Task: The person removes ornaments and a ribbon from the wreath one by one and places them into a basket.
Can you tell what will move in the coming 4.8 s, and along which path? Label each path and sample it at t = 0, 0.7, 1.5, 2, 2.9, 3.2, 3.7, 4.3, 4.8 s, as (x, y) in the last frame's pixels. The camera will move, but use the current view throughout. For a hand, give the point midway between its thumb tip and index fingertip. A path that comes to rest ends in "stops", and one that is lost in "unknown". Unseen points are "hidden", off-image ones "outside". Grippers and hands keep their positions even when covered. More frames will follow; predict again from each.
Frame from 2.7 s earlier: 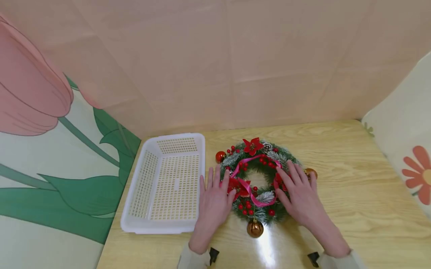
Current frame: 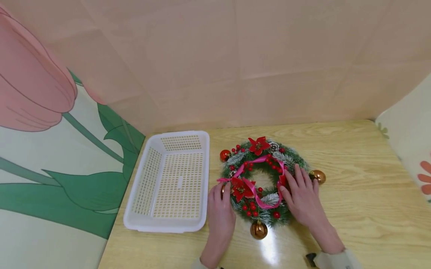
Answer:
small gold ball ornament: (224, 190) (221, 181) (189, 140) (186, 152) hidden hidden hidden (191, 162) (191, 162)
left hand: (235, 191) (234, 180) (201, 144) (192, 154) (192, 159) (193, 159) (198, 154) (250, 191) (276, 233)

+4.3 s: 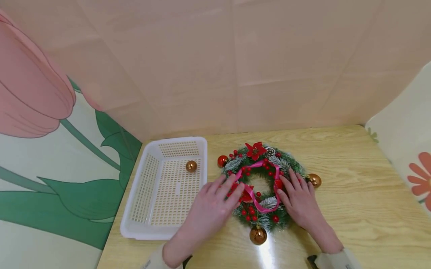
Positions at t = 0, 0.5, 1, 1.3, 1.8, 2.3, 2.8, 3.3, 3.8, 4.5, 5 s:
gold ball ornament: (258, 236) (258, 236) hidden hidden hidden (264, 231) (262, 215) (211, 180) (172, 152) hidden hidden
left hand: (249, 193) (275, 235) (282, 245) (280, 248) (277, 243) (284, 239) (286, 228) (244, 187) (183, 156) (173, 167) (175, 173)

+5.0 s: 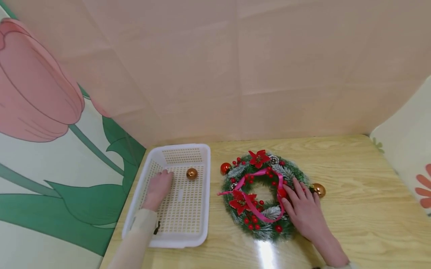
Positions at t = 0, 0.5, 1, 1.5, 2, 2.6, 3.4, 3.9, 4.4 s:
left hand: (177, 179) (178, 178) (190, 177) (220, 168) (244, 149) (244, 160) (237, 170) (239, 165) (244, 155)

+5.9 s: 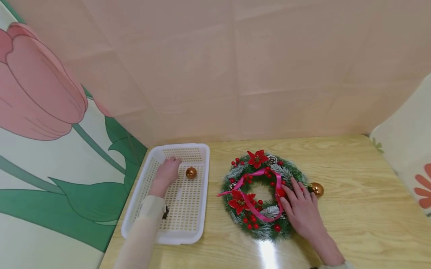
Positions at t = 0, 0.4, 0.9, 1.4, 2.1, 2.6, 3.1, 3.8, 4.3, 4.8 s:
white plastic basket: (170, 194) (170, 194) (170, 194) (170, 194) (168, 199) (167, 202) (168, 202) (179, 197) stops
left hand: (186, 168) (187, 170) (189, 171) (187, 171) (157, 179) (147, 195) (148, 204) (159, 201) stops
right hand: (290, 191) (290, 192) (290, 192) (290, 192) (290, 191) (290, 191) (289, 192) (290, 192) (312, 184) (324, 189)

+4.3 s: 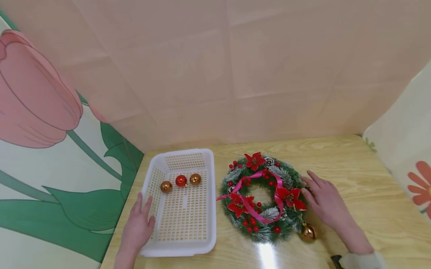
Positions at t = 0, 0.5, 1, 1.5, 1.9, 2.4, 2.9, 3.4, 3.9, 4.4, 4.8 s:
gold ball ornament: (313, 189) (313, 189) (317, 188) (300, 172) (219, 197) (194, 217) (192, 225) (190, 234) stops
right hand: (309, 185) (321, 189) (321, 187) (302, 172) (225, 199) (200, 219) (207, 226) (202, 226) (265, 193) (317, 210) (311, 230)

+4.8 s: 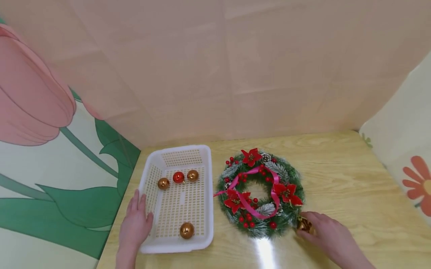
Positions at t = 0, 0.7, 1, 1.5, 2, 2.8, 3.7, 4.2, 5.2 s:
gold ball ornament: (304, 225) (303, 227) (305, 224) (277, 209) (217, 209) (194, 215) hidden hidden (194, 219)
right hand: (307, 225) (306, 228) (307, 223) (280, 207) (220, 209) (200, 215) (205, 213) (197, 209) (242, 184)

